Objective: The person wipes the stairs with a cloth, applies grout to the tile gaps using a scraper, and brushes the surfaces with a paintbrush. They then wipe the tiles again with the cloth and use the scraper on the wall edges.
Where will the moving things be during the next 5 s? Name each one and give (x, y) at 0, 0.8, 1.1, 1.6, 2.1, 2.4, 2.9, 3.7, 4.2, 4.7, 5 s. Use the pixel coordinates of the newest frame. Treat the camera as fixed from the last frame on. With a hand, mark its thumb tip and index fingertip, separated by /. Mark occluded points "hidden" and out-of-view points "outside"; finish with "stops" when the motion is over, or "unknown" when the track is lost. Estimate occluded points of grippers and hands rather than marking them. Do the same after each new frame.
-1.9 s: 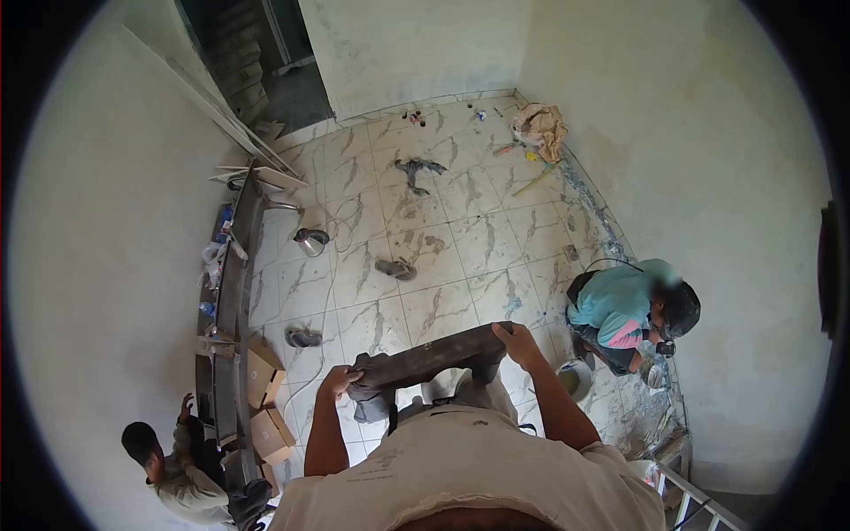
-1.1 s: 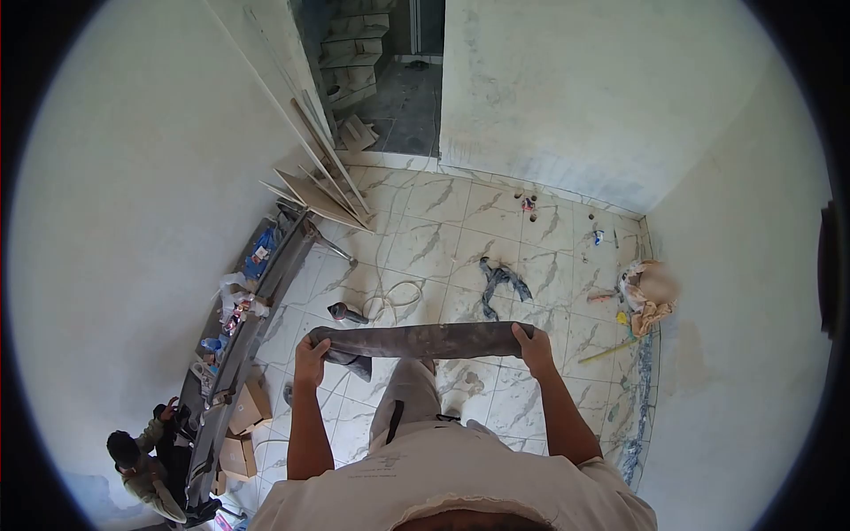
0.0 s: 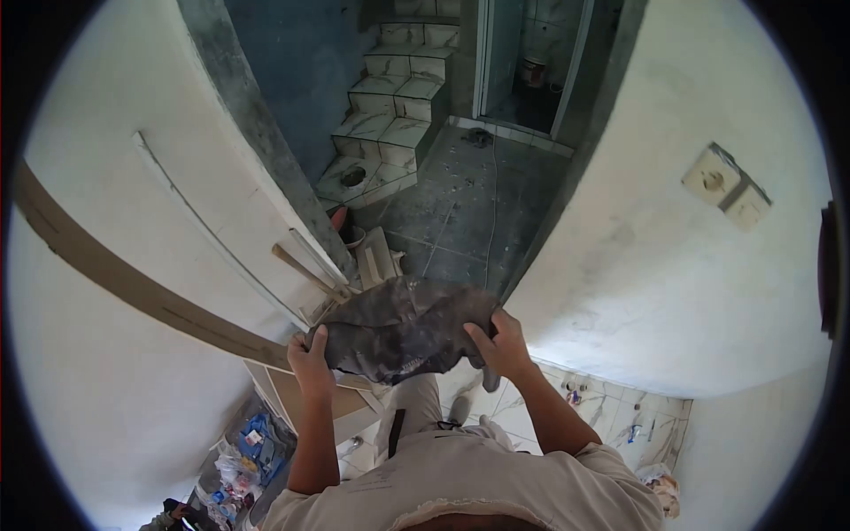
dark gray cloth: (405, 328) (394, 72) (424, 70) (439, 47) (432, 32) (442, 20) (461, 21) (428, 22) stops
left hand: (323, 325)/(317, 336) (391, 79)/(391, 78) (429, 55)/(430, 55) (414, 15)/(413, 11) (365, 23)/(363, 20) (383, 12)/(382, 10) (385, 24)/(384, 24) (409, 19)/(407, 16) stops
right hand: (470, 326)/(477, 317) (414, 84)/(403, 84) (426, 88)/(427, 90) (435, 41)/(433, 48) (439, 25)/(439, 32) (448, 14)/(448, 22) (466, 16)/(468, 22) (421, 24)/(426, 23) (423, 20)/(427, 20) (425, 19)/(430, 18) (425, 26)/(430, 25)

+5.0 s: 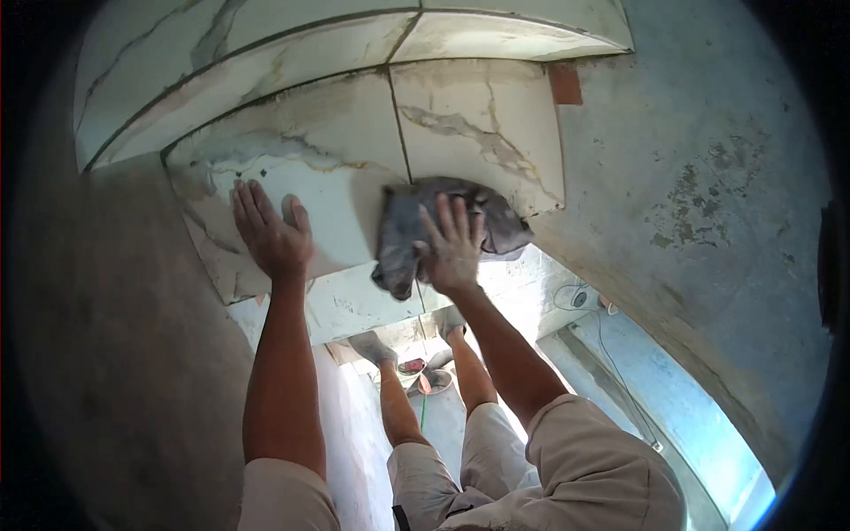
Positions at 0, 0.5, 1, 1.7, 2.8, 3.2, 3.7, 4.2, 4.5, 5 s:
dark gray cloth: (445, 228) (398, 218) (488, 216) (435, 246) (423, 190) (438, 179) (413, 172) (437, 165) (411, 160) (484, 166)
right hand: (422, 229)/(425, 195) (356, 221)/(364, 177) (497, 210)/(497, 186) (431, 247)/(423, 232) (404, 142)/(397, 130) (439, 102)/(440, 91) (390, 105)/(385, 87) (387, 104)/(377, 80) (360, 112)/(350, 90) (462, 97)/(456, 75)

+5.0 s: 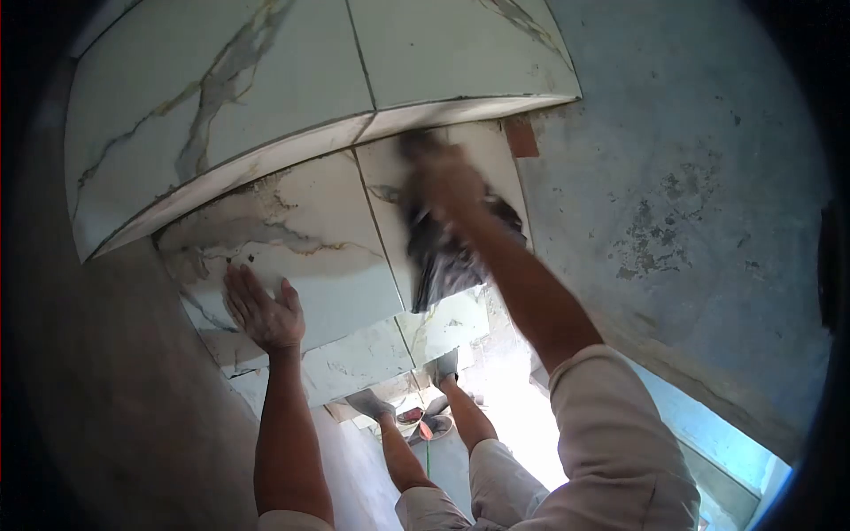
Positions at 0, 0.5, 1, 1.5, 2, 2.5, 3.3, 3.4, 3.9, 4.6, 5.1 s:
dark gray cloth: (452, 232) (475, 224) (473, 219) (475, 216) (464, 215) (485, 218) (496, 210) (495, 185) (497, 177) (503, 166) (503, 168)
right hand: (425, 169)/(417, 147) (481, 148)/(486, 135) (485, 144)/(494, 130) (482, 145)/(485, 134) (481, 140)/(490, 129) (483, 140)/(498, 115) (524, 141)/(543, 129) (545, 121)/(569, 118) (534, 103)/(547, 96) (484, 104)/(527, 75) (506, 107)/(559, 96)

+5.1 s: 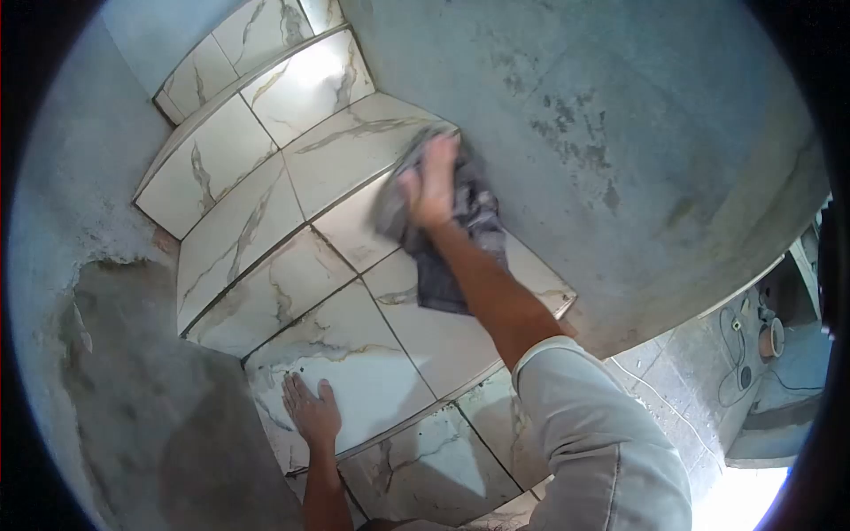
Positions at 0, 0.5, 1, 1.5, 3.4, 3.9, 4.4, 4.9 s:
dark gray cloth: (441, 222) (438, 237) (442, 245) (447, 236) (407, 224) (309, 281) (284, 288) (245, 323)
right hand: (394, 179)/(421, 142) (419, 156)/(458, 150) (434, 178)/(469, 179) (429, 173)/(464, 152) (364, 226)/(344, 201) (270, 296)/(247, 295) (246, 302)/(239, 291) (214, 335)/(195, 331)

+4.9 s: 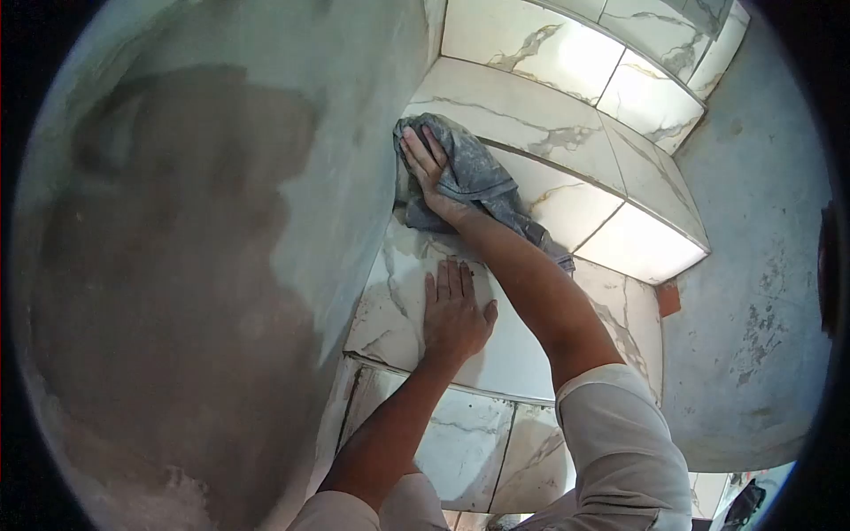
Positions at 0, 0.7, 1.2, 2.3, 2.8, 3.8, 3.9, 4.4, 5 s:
dark gray cloth: (467, 186) (574, 219) (560, 210) (677, 274) (658, 292) (641, 285) (636, 291) (498, 239) (588, 291)
right hand: (419, 159)/(404, 134) (539, 177)/(552, 146) (522, 153)/(523, 148) (682, 213)/(697, 206) (657, 265)/(683, 267) (652, 252)/(678, 239) (648, 264)/(670, 245) (433, 241)/(420, 211) (527, 268)/(529, 243)

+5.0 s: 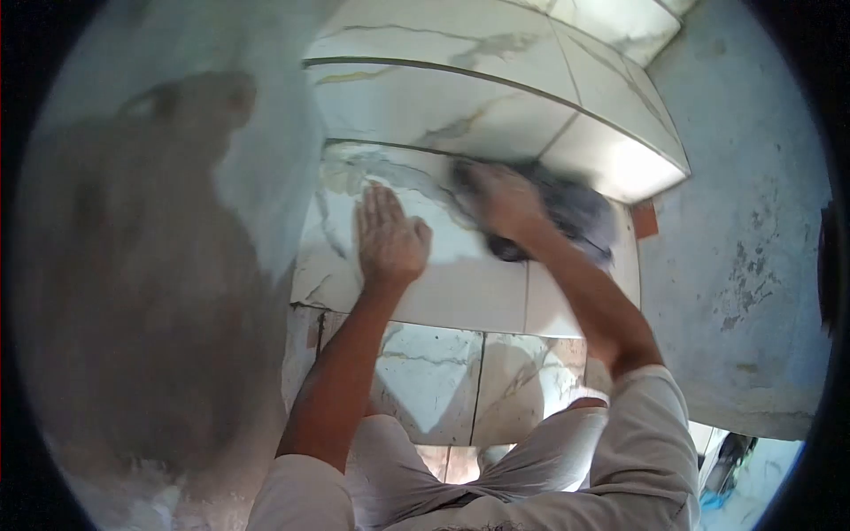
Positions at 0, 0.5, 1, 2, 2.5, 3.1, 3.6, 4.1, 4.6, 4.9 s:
dark gray cloth: (545, 212) (622, 239) (593, 264) (606, 269) (616, 258) (606, 265) (619, 233) (610, 253) (547, 250) (575, 251)
left hand: (420, 218)/(386, 183) (412, 218)/(383, 184) (417, 215)/(388, 180) (534, 96)/(549, 44) (554, 112)/(557, 49) (548, 110)/(558, 48) (536, 105)/(555, 45) (543, 107)/(553, 45) stops
right hand: (472, 190)/(472, 162) (577, 205)/(582, 186) (580, 214)/(585, 206) (609, 199)/(617, 200) (624, 204)/(627, 206) (622, 211)/(621, 214) (619, 240)/(651, 242) (597, 193)/(617, 197) (522, 190)/(529, 180) (570, 189)/(578, 189)

